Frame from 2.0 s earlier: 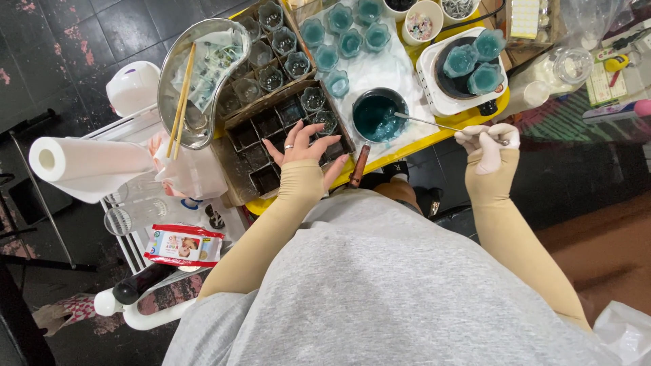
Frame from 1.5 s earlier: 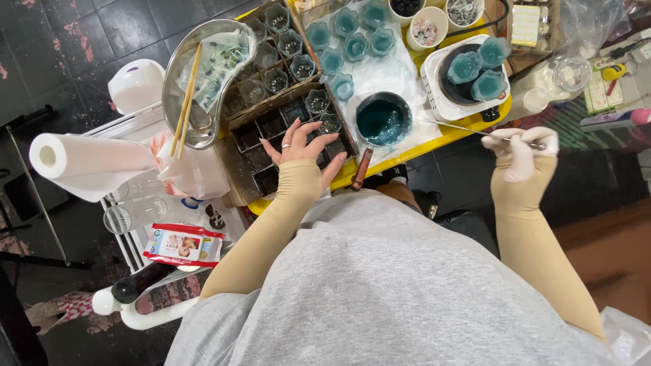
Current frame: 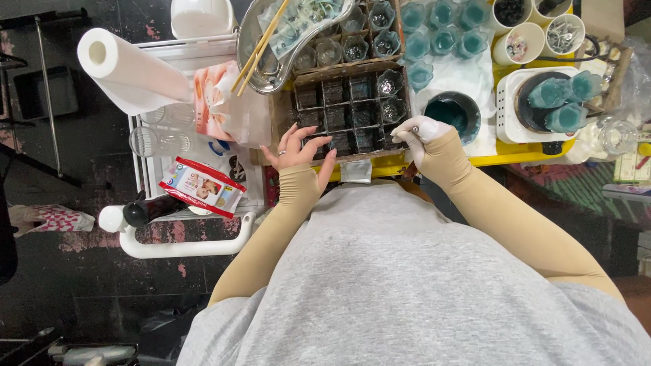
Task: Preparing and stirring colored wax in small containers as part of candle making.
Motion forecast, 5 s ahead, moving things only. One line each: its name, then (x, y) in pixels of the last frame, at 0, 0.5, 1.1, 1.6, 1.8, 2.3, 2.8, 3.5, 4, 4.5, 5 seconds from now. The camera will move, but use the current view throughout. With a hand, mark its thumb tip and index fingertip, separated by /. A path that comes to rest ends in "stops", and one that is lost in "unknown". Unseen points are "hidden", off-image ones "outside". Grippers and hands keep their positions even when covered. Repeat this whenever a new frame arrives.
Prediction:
long thin metal stirring spoon: (401, 134) (402, 140) (401, 138) (397, 146) (395, 138) (387, 138) (386, 143) (400, 124) (398, 125) (421, 116) (513, 157)
left hand: (333, 154)/(329, 143) (334, 154)/(330, 145) (334, 156)/(330, 145) (335, 157)/(332, 146) (335, 157)/(332, 146) (336, 158)/(332, 146) (336, 157)/(332, 146) (338, 158)/(335, 147) (339, 158)/(335, 146) (340, 159)/(336, 147) (352, 154)/(351, 142)
right hand: (400, 133)/(400, 132) (403, 138)/(399, 138) (400, 136)/(400, 134) (399, 145)/(396, 143) (396, 136)/(394, 134) (387, 135)/(384, 134) (389, 142)/(385, 140) (408, 118)/(402, 121) (409, 118)/(405, 121) (461, 93)/(448, 100) (557, 170)/(561, 170)

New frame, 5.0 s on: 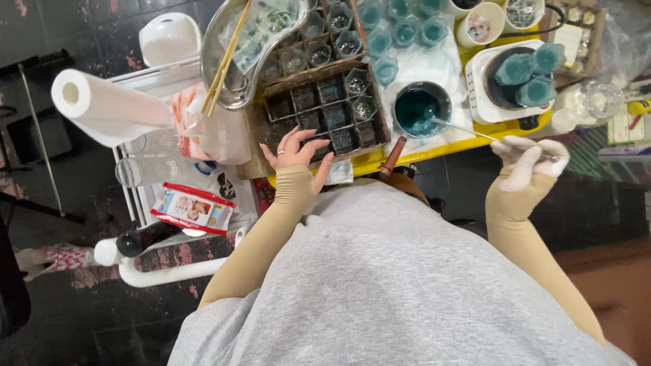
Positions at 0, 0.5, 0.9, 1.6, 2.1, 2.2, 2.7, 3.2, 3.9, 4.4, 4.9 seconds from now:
long thin metal stirring spoon: (490, 138) (523, 149) (390, 136) (351, 124) (352, 103) (352, 102) (365, 109) (364, 129) (381, 129) (388, 123) (392, 129)
left hand: (331, 158)/(327, 146) (338, 156)/(335, 144) (319, 159)/(314, 149) (326, 171)/(318, 163) (341, 173)/(331, 164) (343, 174)/(333, 165) (334, 174)/(327, 163) (324, 162)/(321, 153) stops
right hand: (534, 145)/(538, 145) (568, 160)/(570, 158) (400, 129)/(401, 121) (355, 122)/(349, 123) (345, 96)/(349, 89) (344, 89)/(348, 81) (365, 84)/(372, 78) (369, 118)/(373, 115) (390, 123)/(397, 120) (400, 114)/(408, 111) (404, 116)/(411, 113)

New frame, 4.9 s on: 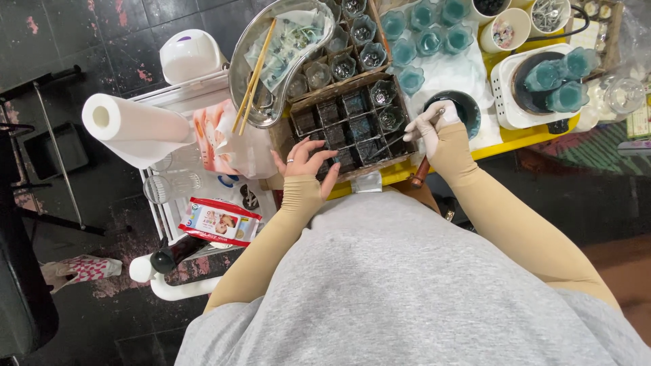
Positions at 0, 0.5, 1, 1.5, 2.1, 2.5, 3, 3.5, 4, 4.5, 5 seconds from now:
long thin metal stirring spoon: (409, 132) (410, 131) (401, 138) (503, 136) (527, 153) (521, 153) (395, 153) (386, 149) (381, 126) (398, 154) (397, 162)
left hand: (338, 169)/(334, 157) (336, 169)/(333, 157) (335, 168)/(332, 157) (338, 167)/(336, 156) (355, 168)/(354, 156) (346, 168)/(344, 157) (333, 175)/(332, 163) (333, 173)/(331, 162) stops
right hand: (421, 118)/(428, 115) (422, 117)/(430, 113) (410, 122)/(418, 117) (543, 140)/(556, 144) (564, 165)/(575, 173) (560, 150)/(572, 157) (402, 149)/(408, 144) (394, 153)/(398, 145) (380, 124)/(386, 116) (410, 150)/(415, 144) (409, 161)/(414, 154)

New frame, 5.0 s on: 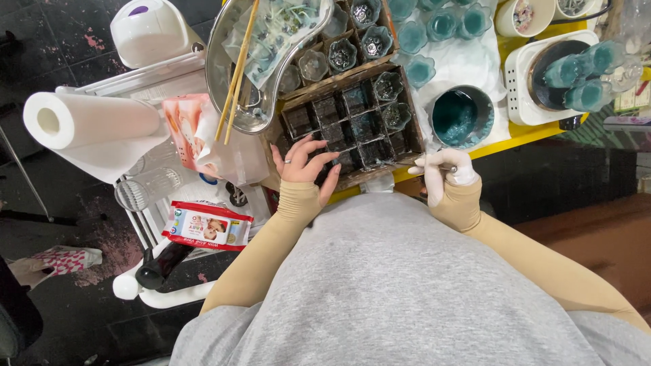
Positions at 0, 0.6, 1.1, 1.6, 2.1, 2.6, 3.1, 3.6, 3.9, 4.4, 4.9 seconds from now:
long thin metal stirring spoon: (415, 166) (517, 144) (538, 159) (569, 161) (459, 165) (415, 171) (426, 163) (448, 146) (425, 158) (438, 150) (429, 145)
left hand: (337, 170)/(336, 158) (341, 169)/(341, 157) (375, 173)/(378, 161) (372, 173)/(375, 162) (352, 173)/(351, 163) (345, 174)/(343, 163) (344, 168)/(342, 157) stops
right hand: (429, 165)/(435, 157) (565, 152)/(578, 157) (575, 175)/(585, 180) (614, 173)/(622, 182) (476, 164)/(472, 163) (422, 171)/(415, 165) (443, 159)/(443, 150) (483, 135)/(491, 123) (434, 156)/(431, 148) (465, 137)/(465, 127) (448, 142)/(449, 134)

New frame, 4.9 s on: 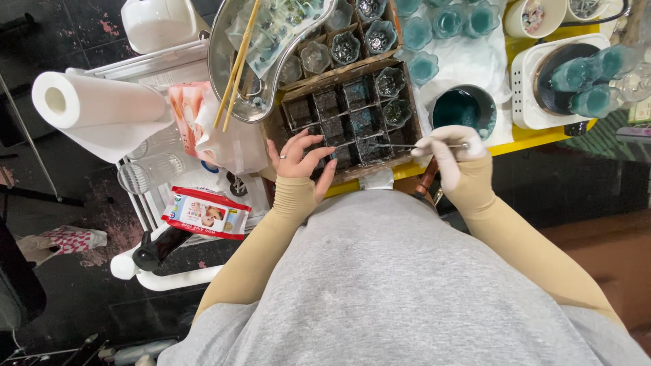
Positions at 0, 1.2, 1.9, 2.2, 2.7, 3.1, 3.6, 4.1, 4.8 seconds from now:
long thin metal stirring spoon: (417, 146) (418, 148) (413, 162) (416, 163) (415, 159) (414, 152) (535, 128) (540, 131) (554, 122)
left hand: (333, 165)/(332, 153) (333, 171)/(331, 160) (334, 171)/(333, 160) (333, 172)/(332, 162) (337, 177)/(335, 166) (345, 176)/(344, 165) (366, 164)/(365, 154) (388, 158)/(390, 146) (367, 163)/(365, 151)
right hand: (436, 144)/(437, 136) (429, 144)/(428, 139) (419, 158)/(417, 157) (421, 163)/(417, 162) (419, 160)/(415, 158) (412, 152)/(408, 150) (578, 133)/(590, 122) (577, 132)/(579, 129) (602, 117)/(618, 103)

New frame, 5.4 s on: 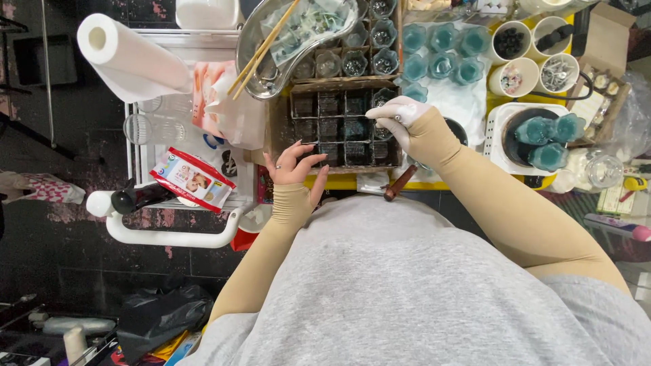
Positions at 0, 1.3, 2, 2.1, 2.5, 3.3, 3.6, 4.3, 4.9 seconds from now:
long thin metal stirring spoon: (382, 120) (364, 125) (373, 127) (382, 114) (384, 123) (373, 135) (372, 130) (391, 121) (505, 165)
left hand: (325, 170)/(323, 159) (323, 171)/(321, 159) (323, 167)/(321, 155) (322, 167)/(320, 155) (322, 167)/(320, 155) (321, 168)/(318, 157) (320, 169)/(317, 158) (322, 169)/(319, 159) (342, 160)/(342, 148)
right hand: (381, 122)/(370, 115) (368, 127)/(358, 125) (375, 132)/(367, 128) (379, 117)/(374, 115) (383, 124)/(376, 122) (375, 136)/(368, 134) (372, 129)/(367, 127) (393, 111)/(388, 112) (556, 172)/(546, 165)

